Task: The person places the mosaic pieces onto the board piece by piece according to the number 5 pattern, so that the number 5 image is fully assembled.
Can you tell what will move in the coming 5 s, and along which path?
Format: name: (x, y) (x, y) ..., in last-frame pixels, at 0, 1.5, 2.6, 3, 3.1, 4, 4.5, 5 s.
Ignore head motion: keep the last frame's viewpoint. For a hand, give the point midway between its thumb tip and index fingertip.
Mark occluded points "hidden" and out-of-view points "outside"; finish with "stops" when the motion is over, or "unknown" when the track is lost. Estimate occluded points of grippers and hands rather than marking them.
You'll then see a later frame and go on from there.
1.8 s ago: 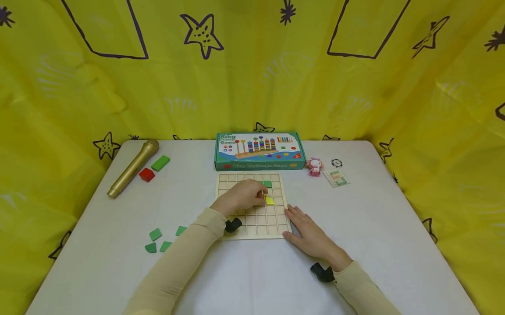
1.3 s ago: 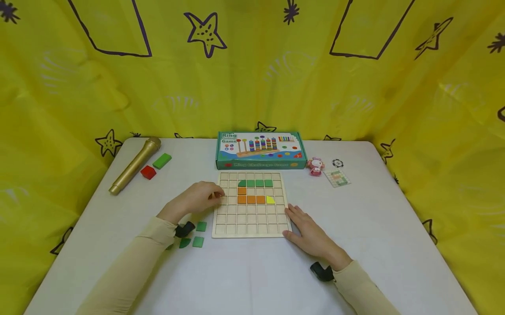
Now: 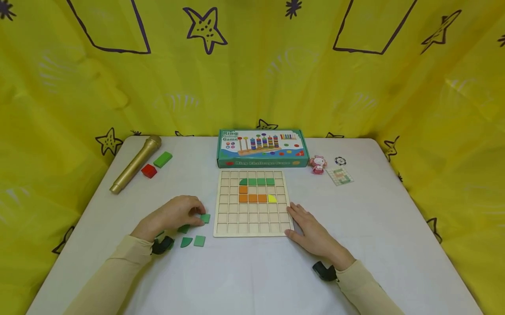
green square tile: (205, 218) (274, 207) stops
green square tile: (200, 241) (200, 241) (200, 241) (200, 241) (200, 241) (235, 226) (266, 216) (273, 216)
left hand: (207, 221) (276, 210) (204, 229) (201, 244) (202, 244) (238, 228) (269, 219) (277, 219)

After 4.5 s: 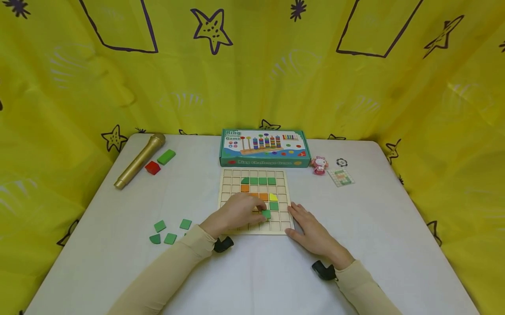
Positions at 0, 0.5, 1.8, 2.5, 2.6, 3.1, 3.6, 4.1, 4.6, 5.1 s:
green quarter-circle tile: (188, 237) (188, 237) (188, 237) (197, 234) (206, 232) (255, 224) (274, 223) stops
left hand: (270, 217) (278, 218) (193, 229) (200, 238) (208, 236) (256, 226) (275, 227) (278, 228) (268, 228) (208, 221)

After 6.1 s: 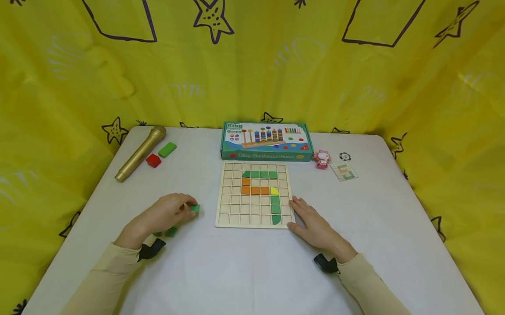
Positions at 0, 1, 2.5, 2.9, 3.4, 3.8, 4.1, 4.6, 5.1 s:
green square tile: (194, 209) (263, 220) stops
green square tile: (170, 232) (170, 232) (170, 232) (173, 228) (221, 218) (249, 219) (254, 219) stops
left hand: (199, 212) (268, 221) (177, 230) (179, 231) (225, 221) (252, 222) (259, 222) (254, 219) (181, 220)

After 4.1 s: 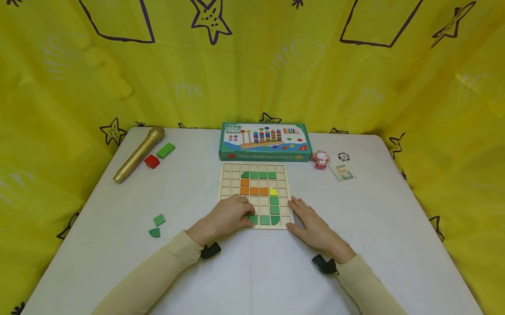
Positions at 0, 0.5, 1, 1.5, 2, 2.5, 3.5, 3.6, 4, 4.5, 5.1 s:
green quarter-circle tile: (155, 232) (155, 232) (154, 231) (154, 230) (157, 232) (218, 223) (244, 219) stops
green square tile: (159, 220) (159, 220) (159, 220) (159, 220) (159, 220) (159, 220) (159, 220) (159, 220) (159, 219) (158, 218) (201, 206)
left hand: (257, 223) (253, 220) (180, 221) (161, 235) (163, 235) (222, 226) (248, 220) (243, 216) (188, 209) (163, 222) (206, 209)

